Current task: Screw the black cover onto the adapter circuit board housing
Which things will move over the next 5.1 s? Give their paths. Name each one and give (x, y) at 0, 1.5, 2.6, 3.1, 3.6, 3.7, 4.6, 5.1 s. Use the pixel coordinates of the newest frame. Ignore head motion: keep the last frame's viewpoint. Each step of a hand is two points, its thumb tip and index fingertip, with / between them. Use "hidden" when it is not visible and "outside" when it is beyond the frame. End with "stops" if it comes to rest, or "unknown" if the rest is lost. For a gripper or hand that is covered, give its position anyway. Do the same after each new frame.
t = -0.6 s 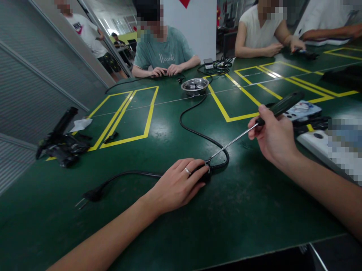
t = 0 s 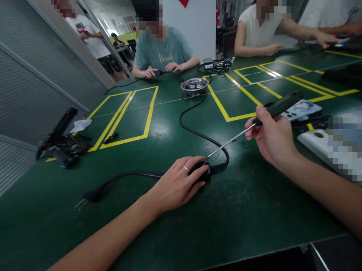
green-handled screwdriver: (256, 123) (257, 123) (254, 121) (254, 122) (258, 125) (256, 122) (298, 102) (263, 118)
left hand: (201, 182)/(209, 168) (201, 180)/(210, 163) (200, 181)/(206, 168) (200, 181)/(206, 167) (200, 180)/(207, 166) (200, 181)/(207, 166) (196, 182)/(202, 165) (190, 180)/(194, 165)
right hand: (256, 106)/(256, 114) (258, 105)/(257, 114) (260, 114)/(257, 109) (271, 107)/(256, 109) (271, 107)/(259, 111) (271, 109)/(260, 108) (312, 81)/(306, 86) (278, 100)/(266, 108)

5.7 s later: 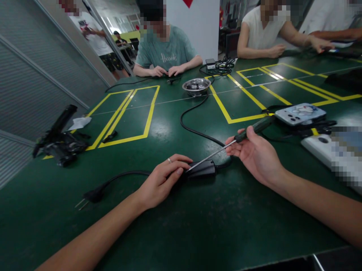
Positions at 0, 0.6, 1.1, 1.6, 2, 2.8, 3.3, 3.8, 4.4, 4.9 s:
left hand: (182, 170)/(192, 170) (182, 170)/(192, 172) (182, 171)/(192, 172) (187, 176)/(189, 174) (190, 180)/(193, 168) stops
right hand: (248, 125)/(240, 132) (252, 124)/(240, 134) (249, 125)/(239, 133) (251, 124)/(242, 131) (256, 124)/(245, 129) (244, 138)/(243, 124) (246, 135)/(242, 125) (244, 134)/(243, 133) (245, 134)/(241, 121) (243, 135)/(241, 126)

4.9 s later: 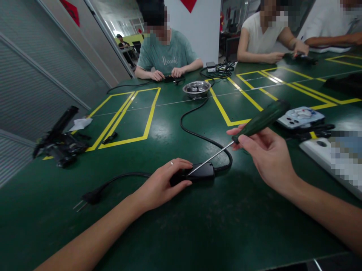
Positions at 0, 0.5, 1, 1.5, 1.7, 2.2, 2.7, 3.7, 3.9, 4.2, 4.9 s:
green-handled screwdriver: (236, 139) (240, 144) (240, 141) (239, 142) (242, 138) (257, 136) (253, 143) (259, 137) stops
black adapter cover: (194, 171) (194, 171) (197, 171) (195, 174) (195, 174) (196, 177) (168, 161) (180, 165) (200, 176) (225, 147) (250, 124)
circuit board with power cord: (194, 174) (194, 174) (196, 174) (195, 176) (194, 176) (195, 178) (169, 163) (125, 146) (125, 146) (127, 145) (119, 140)
black adapter housing base: (197, 178) (197, 179) (198, 178) (197, 180) (196, 180) (200, 181) (175, 165) (128, 150) stops
left hand: (189, 183)/(194, 169) (189, 183)/(194, 169) (188, 183)/(193, 168) (188, 183)/(194, 169) (185, 179)/(194, 169) (197, 184)/(199, 166) (173, 166)/(177, 150) (178, 174)/(178, 155) (200, 195)/(200, 170) (141, 150)/(135, 141) (128, 145)/(119, 137)
right hand: (241, 138)/(239, 129) (242, 137)/(242, 132) (243, 138)/(245, 130) (242, 135)/(242, 133) (246, 127)/(243, 134) (245, 121)/(247, 119) (240, 132)/(246, 127) (208, 174)/(204, 145) (203, 191)/(196, 168) (222, 151)/(219, 142) (255, 115)/(243, 116)

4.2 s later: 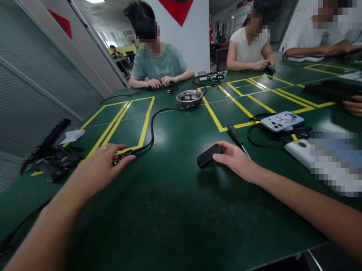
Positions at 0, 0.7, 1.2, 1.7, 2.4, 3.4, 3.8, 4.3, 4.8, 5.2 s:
black adapter cover: (209, 156) (237, 131) (220, 137) (220, 137) (220, 137) (220, 137) (220, 137) (220, 137) (217, 136) (222, 144)
circuit board with power cord: (122, 157) (114, 152) (100, 145) (107, 147) (158, 158) (192, 184) stops
black adapter housing base: (124, 162) (124, 162) (124, 162) (127, 161) (192, 188) (192, 190) stops
left hand: (137, 160)/(130, 152) (123, 156)/(114, 149) (110, 150)/(93, 143) (118, 150)/(103, 144) (165, 166)/(157, 154) (189, 197)/(192, 180) (187, 196)/(194, 181) (173, 187)/(171, 189) stops
right hand: (213, 157)/(211, 148) (243, 121)/(232, 123) (197, 143)/(193, 132) (132, 163)/(130, 163) (199, 198)/(189, 171) (210, 181)/(206, 180) (209, 182)/(207, 183) (208, 183)/(210, 182) (218, 149)/(217, 135) (223, 147)/(222, 141)

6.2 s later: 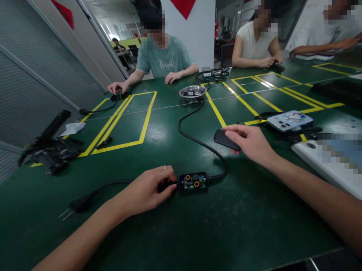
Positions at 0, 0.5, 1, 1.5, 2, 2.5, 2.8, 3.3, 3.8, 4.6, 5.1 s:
green-handled screwdriver: (253, 141) (253, 141) (253, 141) (253, 141) (254, 140) (254, 142) (256, 140) (259, 125) (263, 121) (262, 126) (256, 132)
black adapter cover: (227, 140) (215, 162) (191, 184) (190, 180) (190, 179) stops
small black screw: hidden hidden hidden hidden (220, 139) (220, 139) (220, 139) (220, 139) (221, 141) (205, 157) (202, 167)
left hand: (174, 186)/(173, 186) (176, 185)/(179, 185) (174, 185)/(178, 189) (175, 185)/(179, 187) (187, 188)/(191, 159) (192, 195)/(200, 173) (196, 195)/(204, 172) (188, 190)/(202, 182) (188, 190)/(203, 182) (190, 190)/(204, 180) (191, 190)/(203, 179)
right hand: (226, 134)/(221, 130) (216, 171)/(206, 155) (195, 196)/(185, 173) (194, 191)/(187, 170) (239, 129)/(242, 127) (243, 135)/(253, 132) (245, 132)/(253, 132) (258, 105)/(256, 115) (261, 112)/(262, 111) (263, 115)/(259, 121) (256, 120)/(253, 127)

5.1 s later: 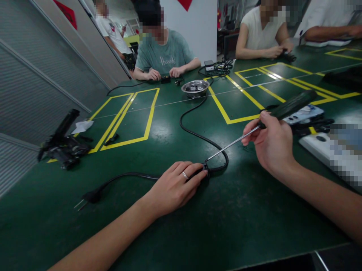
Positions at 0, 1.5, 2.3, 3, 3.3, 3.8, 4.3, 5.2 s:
green-handled screwdriver: (261, 124) (255, 127) (250, 124) (253, 125) (252, 126) (251, 123) (290, 102) (290, 103)
small black screw: (243, 139) (243, 139) (243, 139) (243, 139) (243, 139) (243, 139) (243, 139) (233, 141)
left hand: (195, 183)/(207, 172) (197, 183)/(205, 168) (198, 183)/(205, 169) (197, 183)/(205, 169) (197, 183)/(205, 168) (197, 183)/(206, 168) (195, 185)/(198, 168) (185, 183)/(186, 170)
right hand: (261, 112)/(258, 120) (260, 115)/(250, 117) (254, 115)/(249, 118) (260, 113)/(250, 114) (258, 113)/(250, 116) (252, 114)/(255, 113) (287, 92)/(296, 90) (288, 93)/(293, 92)

